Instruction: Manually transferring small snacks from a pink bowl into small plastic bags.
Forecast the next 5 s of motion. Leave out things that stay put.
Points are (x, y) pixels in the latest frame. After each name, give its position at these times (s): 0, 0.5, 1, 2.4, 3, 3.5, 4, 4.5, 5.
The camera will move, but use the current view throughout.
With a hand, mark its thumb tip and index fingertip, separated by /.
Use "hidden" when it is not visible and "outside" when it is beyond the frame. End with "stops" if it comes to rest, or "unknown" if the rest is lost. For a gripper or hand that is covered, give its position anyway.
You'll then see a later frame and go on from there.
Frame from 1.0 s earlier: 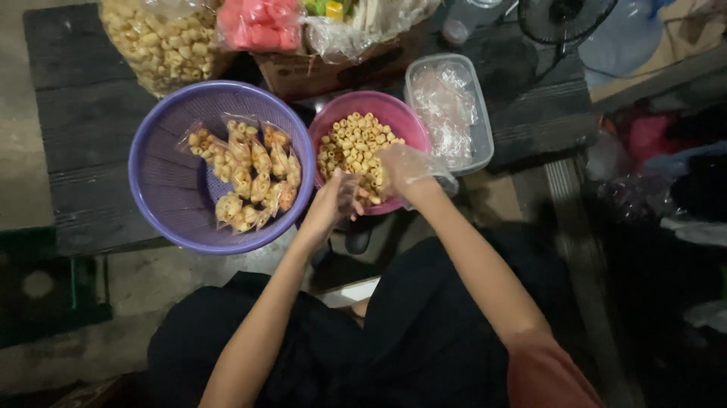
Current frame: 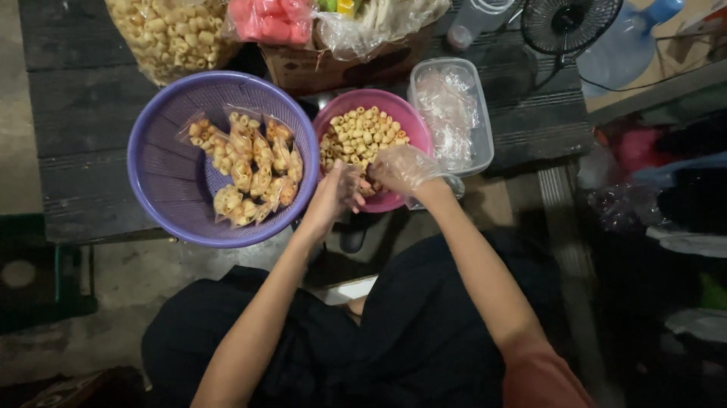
small clear plastic bag: (346, 193) (343, 191) (354, 179) (364, 181) (368, 175) (367, 178) (365, 179) (372, 186) (360, 192)
few yellow ring snacks: hidden hidden (371, 153) (363, 181) (381, 173) (365, 181) (362, 178) (366, 187) (355, 206)
left hand: (338, 159)/(361, 169) (334, 159)/(362, 158) (378, 191)/(365, 152) (376, 195)/(371, 156) (373, 177)/(364, 155) (378, 185)/(364, 154) (379, 184)/(365, 156) (376, 185)/(371, 188) (342, 156)/(385, 166)
right hand: (371, 174)/(375, 172) (360, 172)/(361, 167) (368, 158)/(370, 144) (375, 182)/(378, 177) (391, 163)/(397, 159) (385, 170)/(386, 170) (388, 168)/(381, 168) (392, 170)/(399, 167) (399, 156)/(393, 152)

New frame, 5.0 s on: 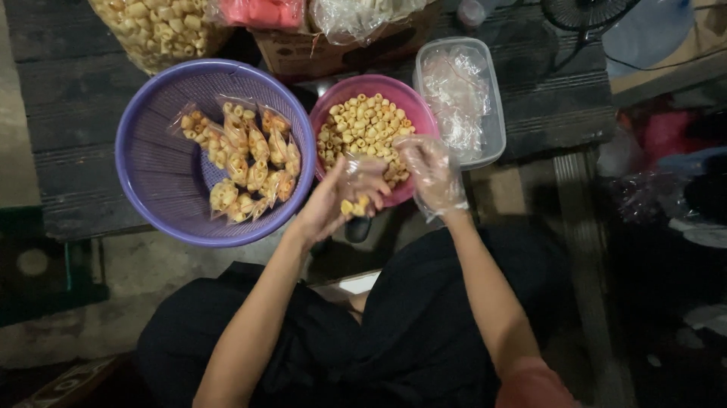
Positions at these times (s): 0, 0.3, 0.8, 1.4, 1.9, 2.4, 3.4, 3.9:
small clear plastic bag: (359, 190) (343, 176) (340, 173) (327, 166) (346, 175) (373, 174) stops
few yellow ring snacks: (353, 206) (344, 194) (343, 192) (332, 184) (350, 191) hidden hidden hidden
few yellow ring snacks: hidden hidden hidden hidden (388, 149) (406, 156) (384, 160) hidden
left hand: (338, 153)/(386, 162) (315, 148)/(359, 149) (304, 148)/(357, 143) (283, 142)/(347, 131) (328, 143)/(365, 146) (386, 191)/(376, 156) (383, 185)/(375, 154) (380, 188)/(373, 156)
right hand: (402, 151)/(395, 147) (369, 175)/(381, 175) (363, 187)/(357, 171) (361, 182)/(360, 171) (381, 159)/(381, 144) (392, 162)/(398, 149) (382, 157)/(377, 148) (399, 152)/(387, 127)

